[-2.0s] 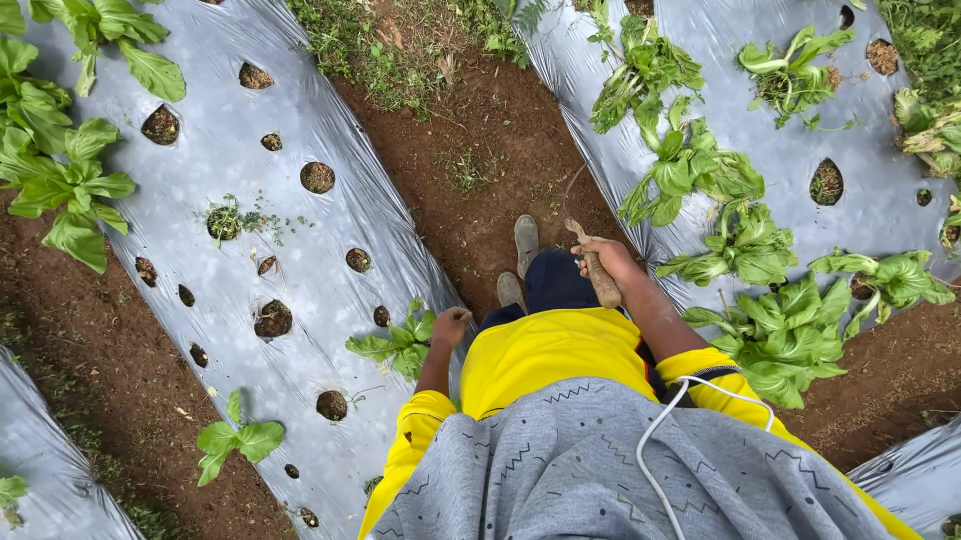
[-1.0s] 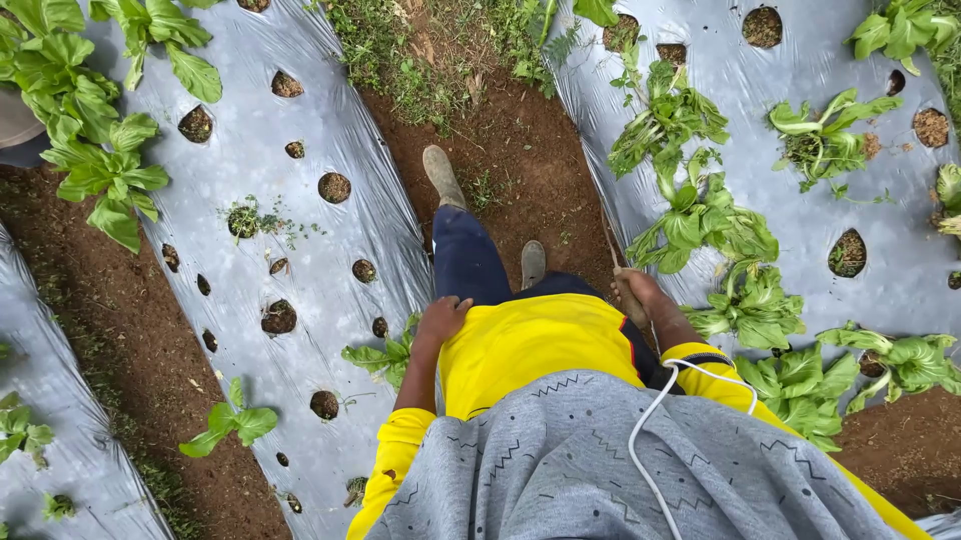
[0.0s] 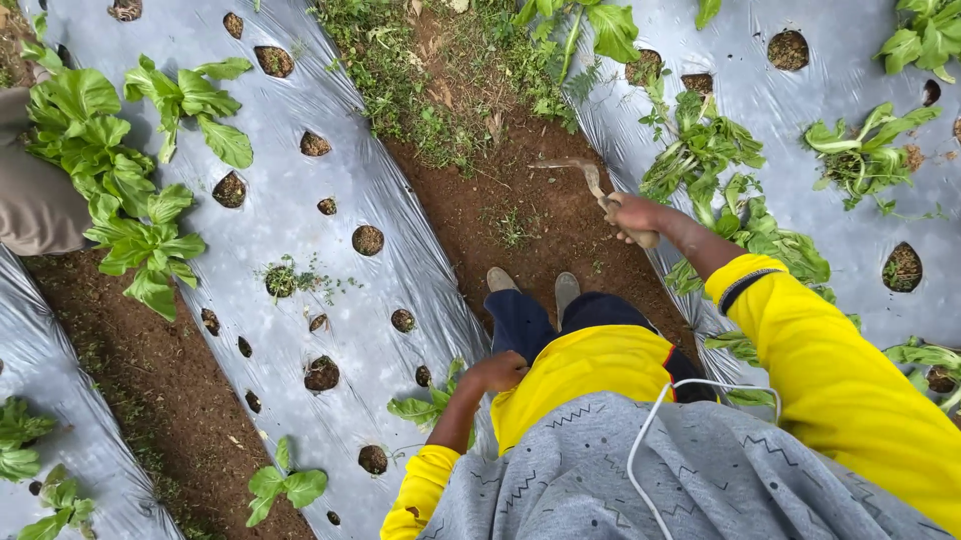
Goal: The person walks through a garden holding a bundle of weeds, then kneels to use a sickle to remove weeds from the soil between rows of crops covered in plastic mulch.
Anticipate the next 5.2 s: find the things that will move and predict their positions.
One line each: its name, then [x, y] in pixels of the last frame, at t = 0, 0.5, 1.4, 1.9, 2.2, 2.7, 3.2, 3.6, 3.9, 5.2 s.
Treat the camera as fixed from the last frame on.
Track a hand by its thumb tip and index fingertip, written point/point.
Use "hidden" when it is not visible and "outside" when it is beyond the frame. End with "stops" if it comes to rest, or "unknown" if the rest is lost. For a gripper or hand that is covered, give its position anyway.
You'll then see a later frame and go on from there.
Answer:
sickle with wooden handle: [599, 192] [483, 189] [467, 191] [468, 187] [454, 185] [456, 192] [450, 190] [447, 190] [440, 174] [437, 179]
left hand: [533, 370]/[521, 387] [503, 377]/[492, 377] [388, 194]/[382, 185] stops
right hand: [604, 212]/[608, 201] [484, 213]/[485, 200] [468, 211]/[472, 202] [463, 206]/[470, 195] [450, 205]/[457, 193] [454, 215]/[459, 205] [448, 212]/[452, 202] [445, 209]/[450, 202] [437, 193]/[442, 184] [439, 200]/[441, 186]

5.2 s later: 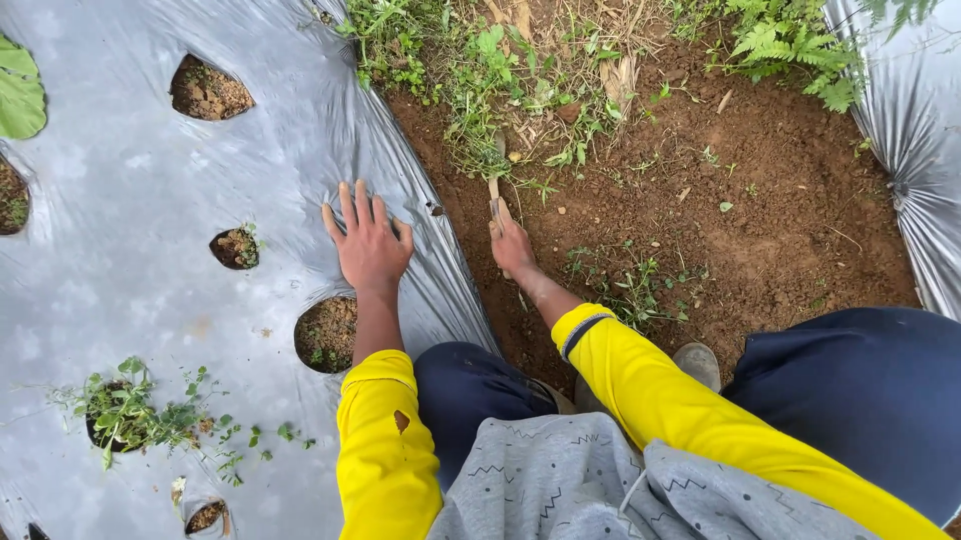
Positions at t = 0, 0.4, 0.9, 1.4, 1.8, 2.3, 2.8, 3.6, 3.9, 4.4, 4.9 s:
sickle with wooden handle: [494, 183] [508, 210] [502, 219] [503, 222] [506, 233] [486, 211] [492, 229] [572, 210] [575, 205] [580, 158] [662, 161]
right hand: [496, 228]/[501, 199] [504, 250]/[512, 230] [500, 256]/[507, 236] [502, 254]/[507, 235] [502, 266]/[510, 241] [485, 250]/[491, 227] [491, 263]/[497, 243] [563, 241]/[557, 223] [595, 226]/[580, 252] [605, 206]/[581, 194] [680, 217]/[644, 220]

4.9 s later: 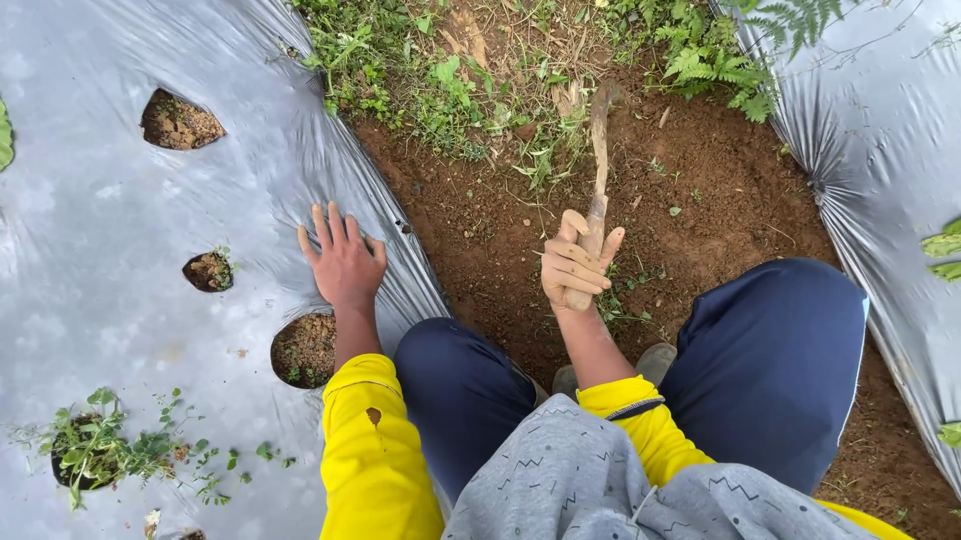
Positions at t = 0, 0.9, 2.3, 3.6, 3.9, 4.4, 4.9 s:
sickle with wooden handle: [601, 183] [506, 133] [492, 165] [492, 138] [479, 157] [479, 197] [493, 158]
left hand: [367, 239]/[349, 217] [373, 241]/[353, 218] [374, 243]/[354, 220] [372, 245]/[354, 222] [374, 245]/[354, 222] [371, 247]/[353, 223] [336, 233]/[315, 204]
right hand: [620, 232]/[590, 236] [498, 177]/[510, 160] [484, 207]/[495, 187] [482, 180]/[496, 162] [471, 194]/[483, 176] [477, 241]/[485, 224] [489, 204]/[498, 181]

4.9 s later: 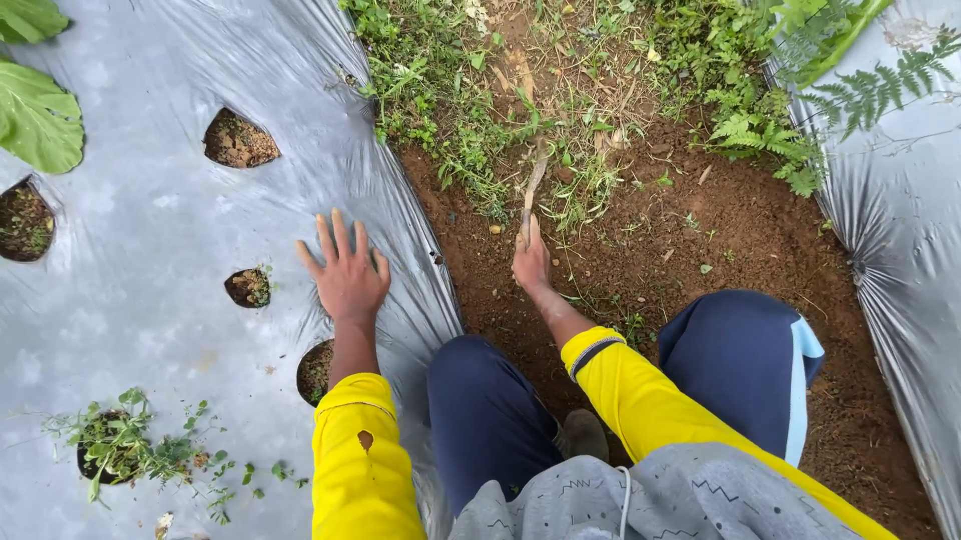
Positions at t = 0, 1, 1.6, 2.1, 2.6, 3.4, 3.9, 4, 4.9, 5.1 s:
sickle with wooden handle: [530, 193] [509, 199] [501, 152] [504, 161] [510, 173] [524, 252] [590, 276] [589, 268] [491, 200] [499, 233]
left hand: [374, 257]/[358, 226] [382, 243]/[367, 219] [385, 243]/[372, 221] [386, 244]/[373, 221] [388, 244]/[374, 222] [385, 243]/[372, 227] [389, 248]/[375, 229] [389, 253]/[376, 227] [355, 268]/[334, 235] [355, 268]/[334, 236]
right hand: [521, 237]/[532, 216] [504, 236]/[512, 218] [495, 190]/[503, 174] [498, 200]/[508, 180] [504, 213]/[513, 194] [527, 293]/[534, 272] [574, 321]/[591, 305] [571, 314]/[588, 300] [493, 235]/[502, 240] [499, 277]/[507, 284]

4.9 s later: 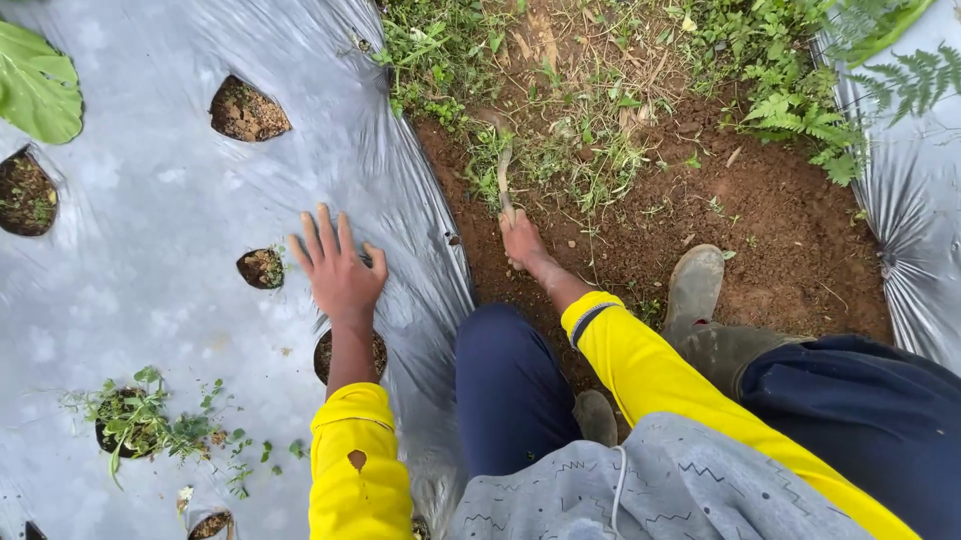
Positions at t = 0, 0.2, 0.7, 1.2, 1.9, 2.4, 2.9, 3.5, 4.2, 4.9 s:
sickle with wooden handle: [503, 180] [510, 215] [558, 134] [543, 201] [523, 234] [497, 189] [556, 161] [519, 236] [518, 239] [500, 200]
right hand: [504, 217]/[513, 222] [508, 260]/[516, 267] [523, 196]/[530, 199] [527, 256]/[538, 259] [513, 267]/[524, 274] [495, 229]/[502, 232] [531, 217]/[538, 220] [514, 279]/[523, 282] [510, 280]/[523, 282] [492, 245]/[498, 251]

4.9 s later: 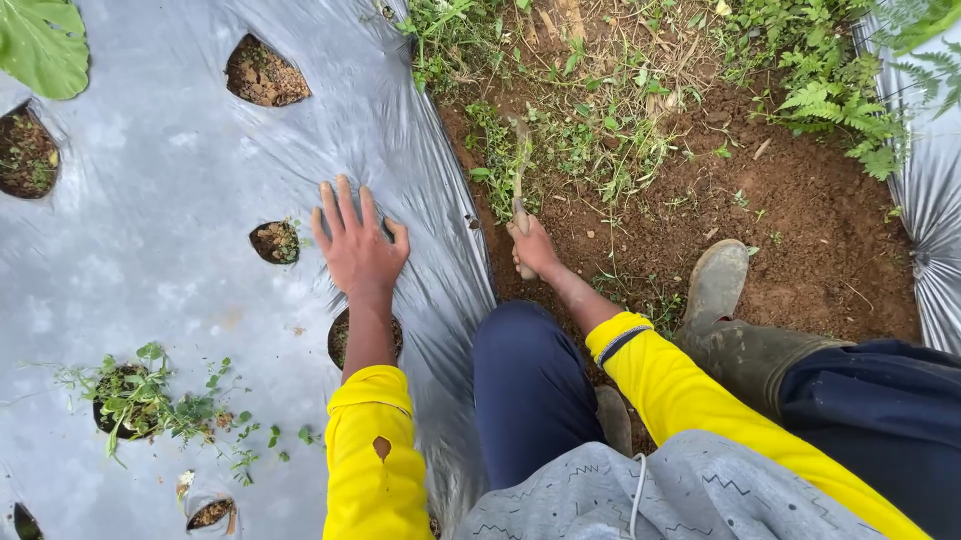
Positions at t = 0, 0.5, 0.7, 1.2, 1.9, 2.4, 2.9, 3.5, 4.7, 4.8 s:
sickle with wooden handle: [518, 180] [519, 201] [506, 165] [497, 183] [584, 181] [541, 179] [558, 189] [555, 210] [572, 187] [608, 210]
right hand: [508, 227]/[513, 233] [509, 242]/[515, 249] [495, 210]/[501, 216] [490, 215]/[494, 215] [555, 236]/[568, 232] [537, 221]/[547, 229] [545, 247]/[553, 248] [537, 254]/[542, 252] [580, 208]/[564, 225] [611, 233]/[594, 248]

